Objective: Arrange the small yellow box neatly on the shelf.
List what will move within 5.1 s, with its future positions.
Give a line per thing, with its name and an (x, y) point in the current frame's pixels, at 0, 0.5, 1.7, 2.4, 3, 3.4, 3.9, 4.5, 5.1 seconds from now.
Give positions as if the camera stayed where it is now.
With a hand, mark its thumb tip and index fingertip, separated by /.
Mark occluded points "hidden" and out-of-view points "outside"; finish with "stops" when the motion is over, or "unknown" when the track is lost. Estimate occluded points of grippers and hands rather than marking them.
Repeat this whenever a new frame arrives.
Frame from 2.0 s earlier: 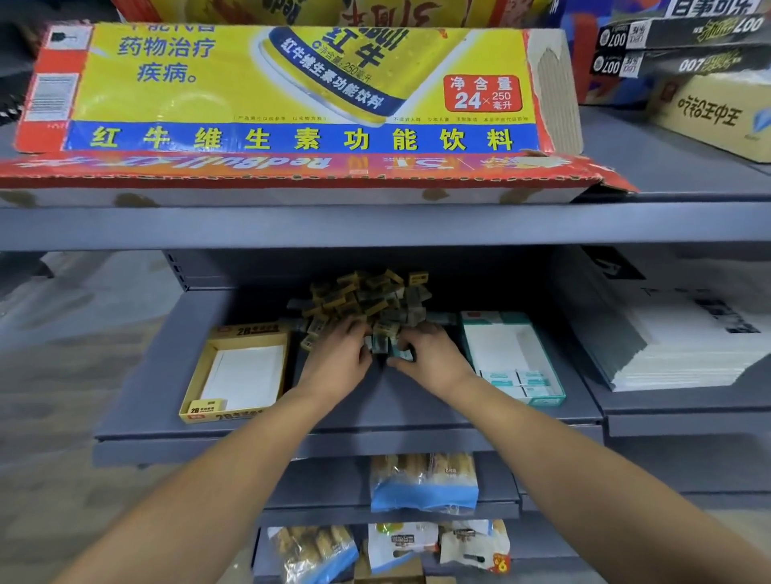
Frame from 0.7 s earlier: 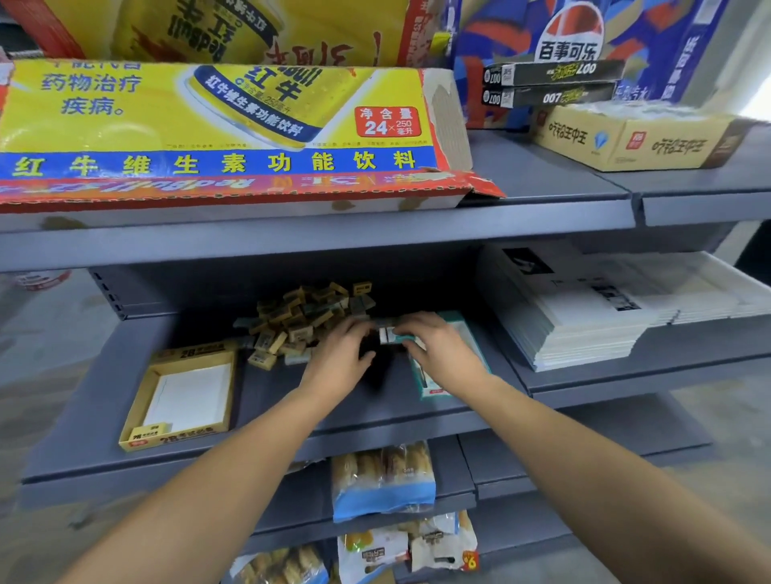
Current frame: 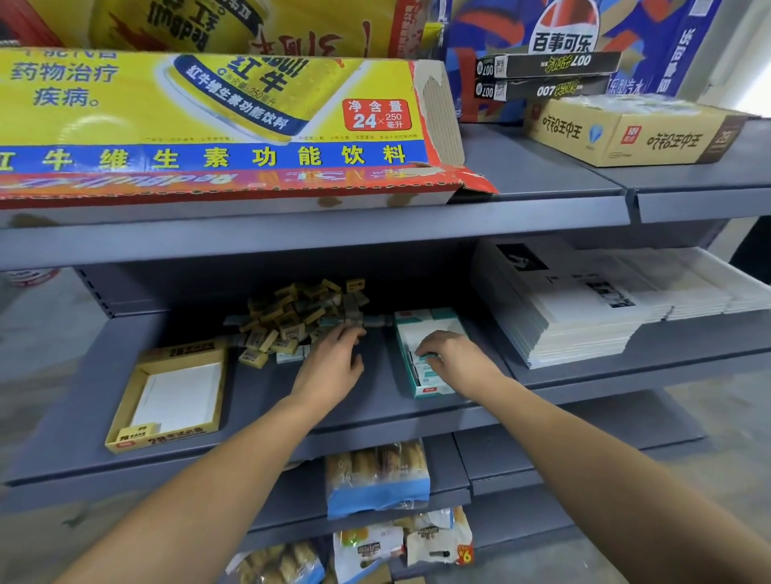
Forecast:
small yellow box: hidden hidden hidden (326, 333) (334, 337) (339, 335) (336, 340) (290, 344) (169, 421)
left hand: (356, 355)/(363, 329) (338, 351)/(343, 328) (264, 348)/(264, 324) (300, 351)/(306, 315) (318, 343)/(319, 325) (329, 348)/(326, 331) (327, 344)/(326, 324) (288, 354)/(283, 336) (74, 443)/(75, 419)
right hand: (431, 355)/(418, 350) (411, 334)/(397, 324) (303, 331)/(292, 305) (331, 335)/(326, 324) (339, 347)/(334, 326) (345, 336)/(344, 323) (336, 331)/(337, 328) (300, 349)/(294, 339) (166, 418)/(164, 416)

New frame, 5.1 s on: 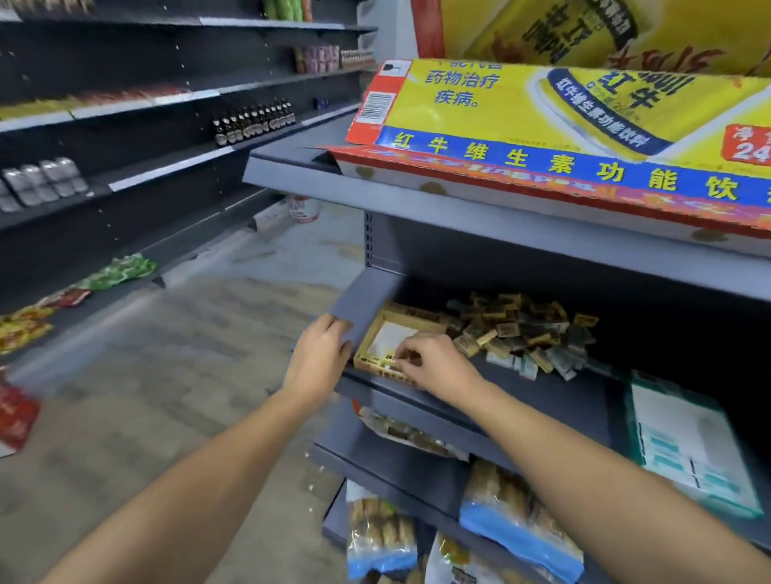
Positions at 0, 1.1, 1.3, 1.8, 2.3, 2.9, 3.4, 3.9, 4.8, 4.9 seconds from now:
small yellow box: hidden hidden hidden hidden (497, 342) (563, 364) (568, 376) (569, 365) (568, 369) (552, 360)
left hand: (342, 347)/(347, 331) (441, 347)/(446, 334) (478, 355)/(486, 341) (464, 337)/(468, 329) (469, 337)/(473, 329) (541, 371)/(547, 351) (554, 377)/(568, 360) (563, 378)/(569, 353) (548, 374)/(563, 353) (533, 370)/(545, 344)
right hand: (398, 361)/(396, 359) (478, 362)/(469, 346) (531, 377)/(524, 358) (494, 333)/(486, 318) (504, 347)/(494, 326) (567, 376)/(572, 353) (576, 392)/(579, 366) (578, 370)/(583, 372) (579, 385)/(578, 369) (562, 373)/(562, 359)

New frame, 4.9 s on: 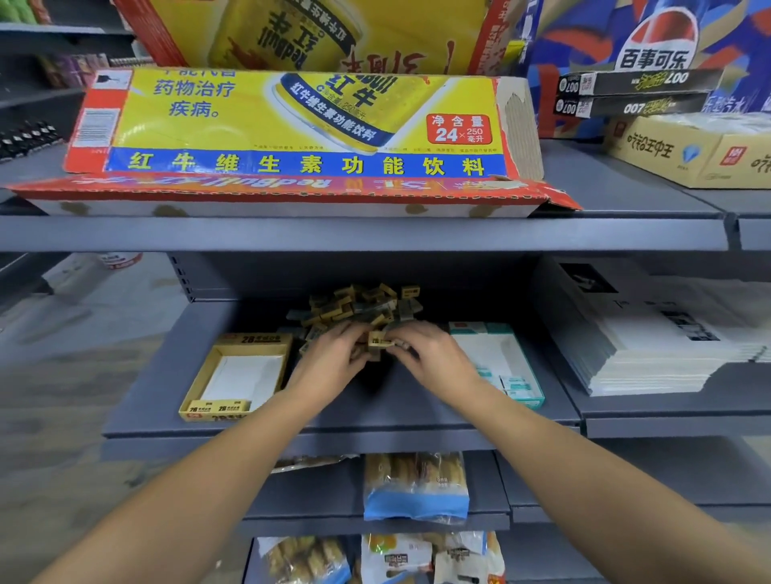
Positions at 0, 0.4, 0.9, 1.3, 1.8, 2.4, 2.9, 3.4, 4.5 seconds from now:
small yellow box: (382, 340) (263, 377) (261, 400) (262, 408) (277, 395) hidden hidden hidden (268, 394)
left hand: (369, 354)/(373, 327) (223, 382)/(228, 357) (207, 391)/(213, 370) (204, 391)/(211, 371) (210, 390)/(215, 368) (333, 357)/(335, 336) (333, 352)/(337, 330) (329, 346)/(334, 327) (370, 342)/(370, 321)
right hand: (392, 348)/(389, 335) (268, 380)/(268, 368) (264, 401)/(262, 395) (250, 417)/(260, 409) (271, 401)/(272, 393) (376, 360)/(376, 345) (354, 360)/(358, 345) (367, 343)/(365, 326) (385, 337)/(389, 334)

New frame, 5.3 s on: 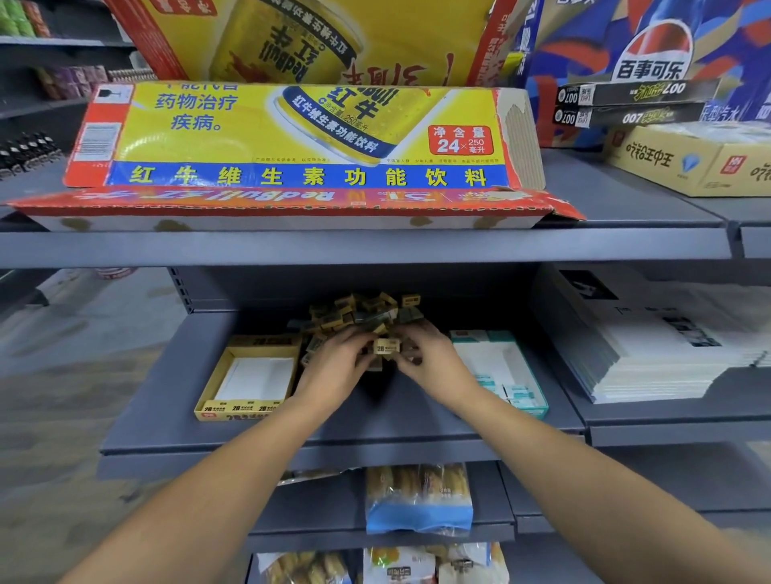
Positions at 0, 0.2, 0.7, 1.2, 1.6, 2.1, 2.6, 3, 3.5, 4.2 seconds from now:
small yellow box: (387, 346) (375, 348) (264, 366) (229, 392) (223, 392) (228, 392) (215, 396) (204, 400) stops
left hand: (372, 354)/(378, 336) (358, 354)/(365, 334) (213, 375)/(217, 361) (154, 395)/(163, 379) (158, 396)/(168, 378) (211, 386)/(215, 382) (200, 385)/(201, 382) (303, 361)/(303, 357) (314, 352)/(310, 345) (356, 372)/(358, 343)
right hand: (392, 356)/(388, 334) (383, 359)/(383, 344) (269, 371)/(271, 364) (230, 390)/(230, 385) (225, 392)/(227, 397) (292, 372)/(289, 365) (280, 374)/(278, 365) (371, 359)/(363, 348) (363, 346)/(340, 328) (375, 363)/(366, 337)

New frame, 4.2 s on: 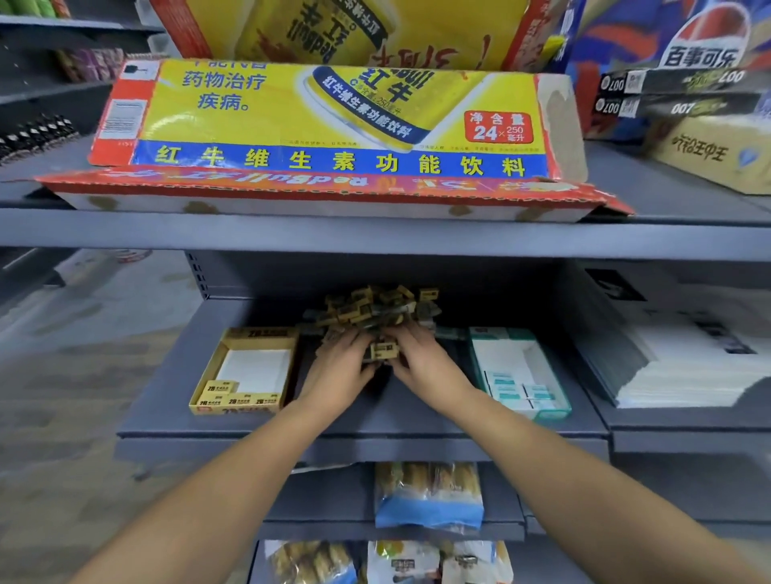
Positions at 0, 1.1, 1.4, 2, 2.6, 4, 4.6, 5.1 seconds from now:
small yellow box: (384, 350) (389, 344) (359, 347) (251, 383) (248, 384) stops
small yellow box: hidden hidden hidden hidden hidden hidden (395, 337) (402, 355)
left hand: (372, 365)/(374, 336) (377, 350)/(383, 329) (344, 359)/(348, 338) (163, 410)/(180, 378) (168, 402)/(182, 374) (358, 353)/(365, 336) (364, 353)/(372, 336) (391, 366)/(394, 341)
right hand: (393, 357)/(383, 330) (400, 353)/(396, 337) (368, 357)/(360, 342) (252, 384)/(249, 379) (251, 384)/(251, 384) (413, 358)/(396, 339) (409, 347)/(400, 323) (416, 348)/(407, 340)

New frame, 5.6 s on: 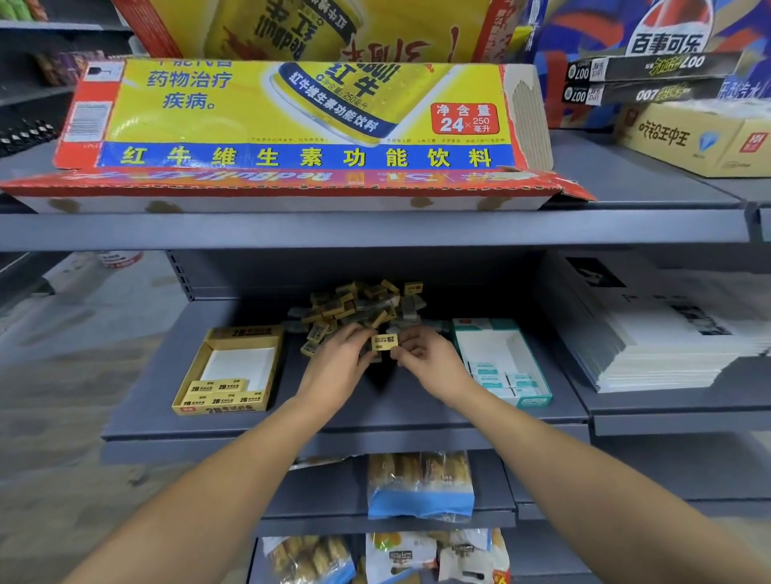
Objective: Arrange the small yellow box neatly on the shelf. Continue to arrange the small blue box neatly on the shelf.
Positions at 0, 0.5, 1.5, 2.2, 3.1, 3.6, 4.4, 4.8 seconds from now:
small yellow box: (385, 342) (390, 344) (285, 350) (249, 386) stops
small blue and white box: hidden hidden hidden hidden hidden (397, 336) (381, 348) (372, 358)
left hand: (373, 352)/(376, 330) (382, 358)/(376, 345) (245, 364)/(252, 344) (181, 388)/(197, 366) (348, 350)/(352, 333) (353, 348)/(358, 330) (363, 358)/(366, 331) (361, 365)/(367, 339)
right hand: (392, 350)/(398, 337) (397, 341)/(394, 332) (291, 356)/(286, 345) (249, 382)/(245, 378) (389, 352)/(383, 342) (400, 341)/(396, 327) (390, 356)/(379, 333) (378, 357)/(375, 337)

